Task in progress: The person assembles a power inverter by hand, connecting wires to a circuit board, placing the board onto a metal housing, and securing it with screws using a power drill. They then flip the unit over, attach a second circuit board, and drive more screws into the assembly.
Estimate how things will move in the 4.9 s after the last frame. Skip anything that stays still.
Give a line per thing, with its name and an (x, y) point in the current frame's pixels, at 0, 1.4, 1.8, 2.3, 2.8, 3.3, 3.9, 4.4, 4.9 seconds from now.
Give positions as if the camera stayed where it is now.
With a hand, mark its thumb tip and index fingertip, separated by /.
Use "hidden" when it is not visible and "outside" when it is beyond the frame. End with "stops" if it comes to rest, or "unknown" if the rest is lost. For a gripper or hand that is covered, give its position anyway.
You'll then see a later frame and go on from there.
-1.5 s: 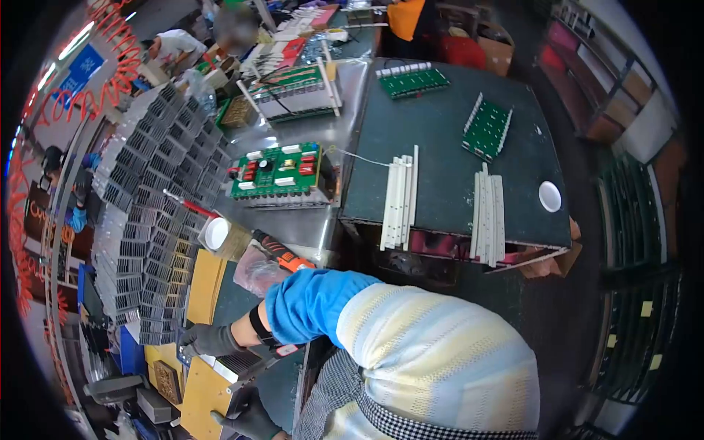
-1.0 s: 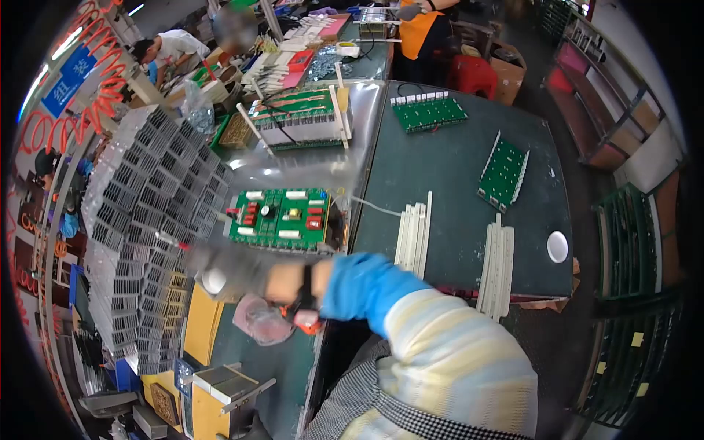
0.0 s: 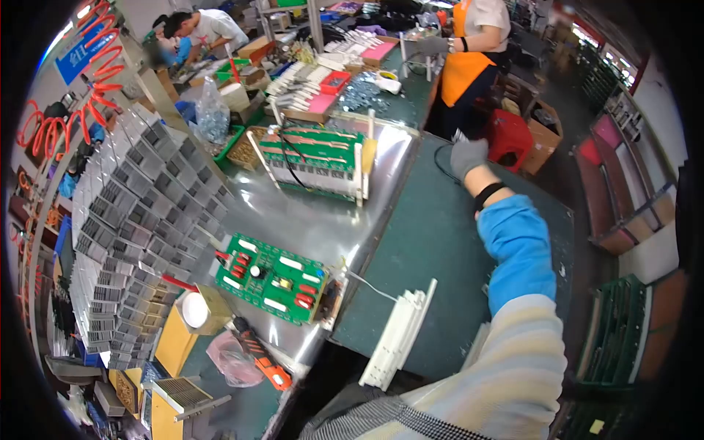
green circuit board with copper bars: hidden (357, 376) (265, 335) (214, 362) (208, 368) (172, 395) (209, 384) (202, 378) (170, 387)
aluminium heatsink housing with yellow sheet: (181, 407) (181, 407) (181, 407) (182, 407) (169, 422) (164, 428) (170, 438) outside outside
left hand: (200, 438)/(216, 432) (309, 413)/(315, 406) outside/(232, 439) (190, 429)/(150, 399) outside/(135, 437) outside/(135, 437) outside/(136, 437) outside/(143, 435) outside/(167, 417)
right hand: (459, 154)/(460, 155) (510, 340)/(480, 322) (363, 336)/(332, 328) (270, 355)/(256, 343) (258, 374)/(247, 368) (208, 405)/(197, 388) (241, 389)/(236, 383) (238, 396)/(228, 391) (204, 406)/(192, 392)

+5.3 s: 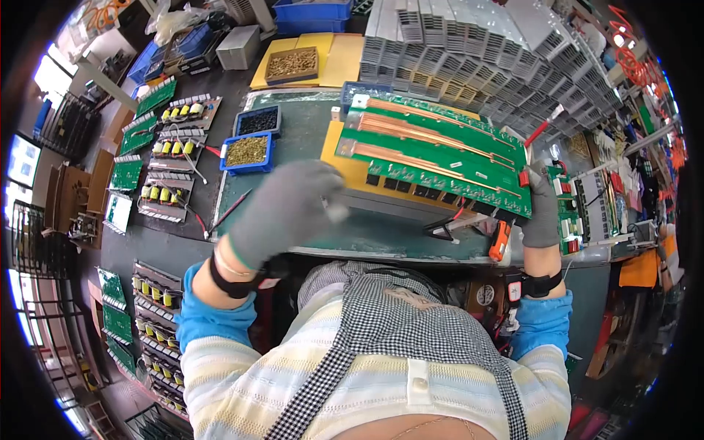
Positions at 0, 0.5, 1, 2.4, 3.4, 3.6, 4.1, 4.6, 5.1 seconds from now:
green circuit board with copper bars: (437, 152) (402, 157) (393, 166) (403, 168) stops
aluminium heatsink housing with yellow sheet: (396, 189) (396, 189) (386, 205) (407, 185) hidden hidden hidden hidden hidden
orange and black power drill: (500, 238) (500, 238) (500, 238) (500, 238) (500, 238) (500, 238) (507, 230) (596, 238) (529, 115)
left hand: (342, 209)/(340, 173) (312, 135)/(321, 140) (310, 143)/(315, 151) (336, 124)/(334, 140) (265, 124)/(268, 140) (251, 156)/(242, 148) (234, 152)/(232, 152) (222, 150)/(222, 143) (229, 159)/(234, 151)
right hand: (526, 170)/(518, 147) (495, 166)/(483, 156) (486, 169)/(495, 165) (469, 185)/(476, 175) (519, 179)/(519, 167) (523, 205)/(519, 193) (510, 226)/(505, 215) (571, 208)/(584, 187) (583, 140)/(551, 84)

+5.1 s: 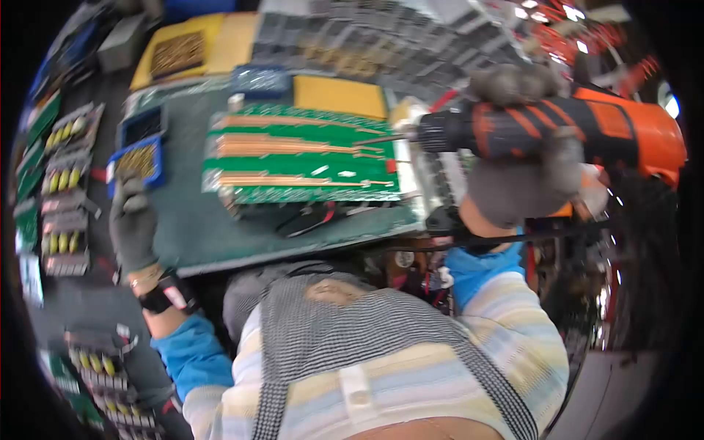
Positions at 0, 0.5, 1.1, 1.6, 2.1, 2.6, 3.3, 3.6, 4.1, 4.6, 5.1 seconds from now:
orange and black power drill: (556, 132) (547, 167) (550, 153) (524, 117) (496, 98) (487, 62) (485, 84) (414, 56) (418, 53) (429, 100) (427, 112)
left hand: (119, 184)/(122, 172) (318, 150)/(326, 167) (362, 138)/(354, 146) (219, 120)/(201, 115) (249, 141)/(239, 138) (250, 138)/(239, 139) (179, 136)/(199, 136) (180, 133)/(207, 146) (195, 128)/(217, 141) (217, 179)/(202, 145) (245, 203)/(231, 182)
right hand: (575, 147)/(538, 84) (602, 180)/(574, 126) (580, 148)/(562, 101) (507, 107)/(522, 78) (475, 94)/(486, 52) (445, 74)/(453, 34) (555, 84)/(512, 27) (498, 53)/outside (466, 29)/outside (424, 90)/(424, 34) (352, 132)/(377, 31)

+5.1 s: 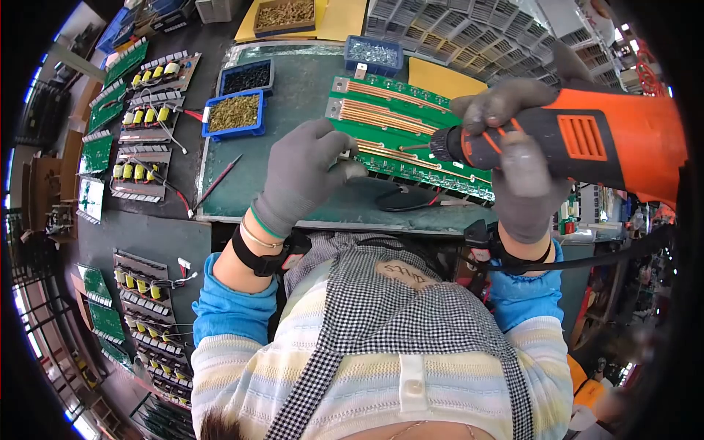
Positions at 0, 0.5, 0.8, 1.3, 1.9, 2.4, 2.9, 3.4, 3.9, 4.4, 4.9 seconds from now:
orange and black power drill: (572, 140) (530, 41) (521, 44) (587, 72) (571, 65) (572, 81) (566, 74) outside outside (598, 23) (639, 173)
left hand: (357, 171)/(348, 147) (357, 171)/(343, 149) (324, 143)/(324, 114) (348, 57)/(366, 71) (370, 56)/(382, 63) (317, 62)/(333, 69) (336, 72)/(348, 89) (334, 80)/(350, 92) (317, 78)/(333, 79) (381, 73)/(372, 68) (411, 125)/(397, 107)
right hand: (502, 135)/(528, 45) (432, 98)/(429, 33) (452, 96)/(434, 50) (617, 70)/(607, 20) (587, 44)/(589, 25) (543, 57)/(568, 38) (533, 52)/(559, 36) outside/(442, 2) (457, 4)/(435, 8) unknown

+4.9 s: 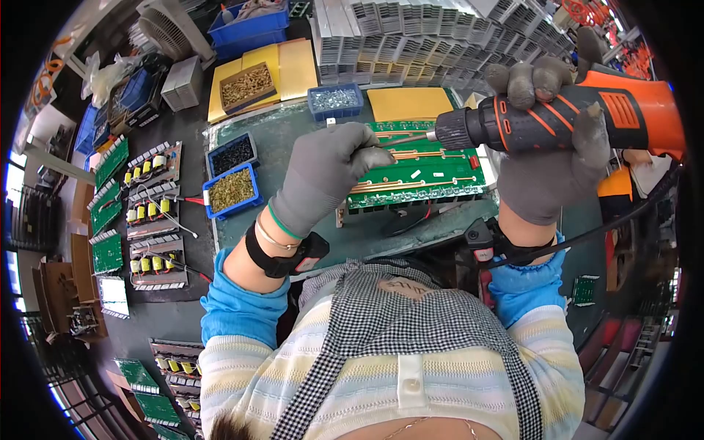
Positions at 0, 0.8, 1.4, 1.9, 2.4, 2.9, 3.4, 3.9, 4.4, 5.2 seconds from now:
orange and black power drill: (567, 119) (598, 157) (588, 169) (571, 121) (565, 115) (598, 135) (592, 139) (480, 147) (325, 195) (352, 181)
left hand: (384, 159)/(369, 149) (460, 192)/(455, 149) (458, 196)/(461, 164) (457, 191)/(455, 159) (457, 193)/(453, 161) (464, 195)/(460, 159) (396, 236)/(389, 226) (264, 250)/(267, 233) (248, 249)/(259, 221) (287, 251)/(284, 236)
right hand: (600, 119)/(560, 32) (597, 150)/(584, 128) (568, 168)/(578, 119) (532, 148)/(523, 129) (544, 154)/(525, 66) (597, 148)/(581, 83) (614, 140)/(596, 119) (520, 143)/(484, 117) (310, 204)/(299, 102) (334, 178)/(333, 113)

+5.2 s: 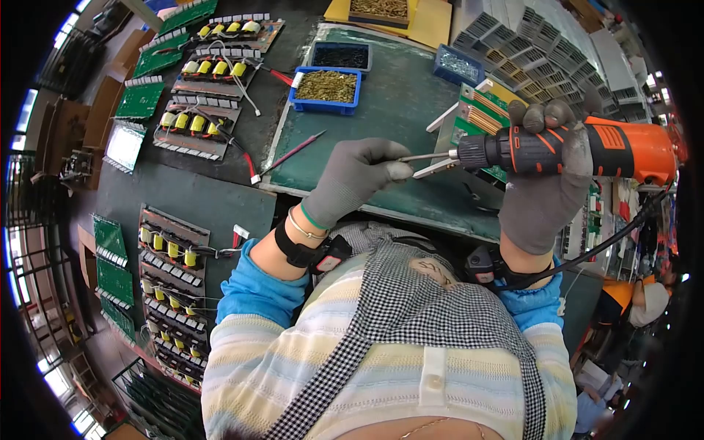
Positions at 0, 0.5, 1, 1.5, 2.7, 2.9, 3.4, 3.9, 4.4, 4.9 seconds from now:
orange and black power drill: (574, 151) (639, 214) (636, 250) (627, 249) (625, 249) (626, 254) (639, 250) (644, 244) (650, 190) (654, 218)
thin pink-handled tool: (294, 152) (304, 143) (500, 101) (559, 226) (590, 165) (593, 161) (559, 197) (554, 192) (549, 186) (513, 223)
left hand: (404, 170)/(403, 155) (297, 148)/(291, 141) (502, 114)/(514, 91) (570, 228)/(576, 214) (589, 191)/(577, 188) (589, 184)/(576, 182) (578, 183)/(580, 176) (571, 180)/(575, 173) (566, 175)/(570, 166) (546, 181)/(538, 153)
right hand: (580, 141)/(579, 96) (657, 227)/(660, 192) (648, 256)/(646, 245) (638, 251)/(635, 242) (635, 249)/(632, 241) (637, 255)/(634, 244) (640, 249)/(650, 223) (631, 234)/(652, 206) (622, 202)/(624, 185) (636, 237)/(642, 162)

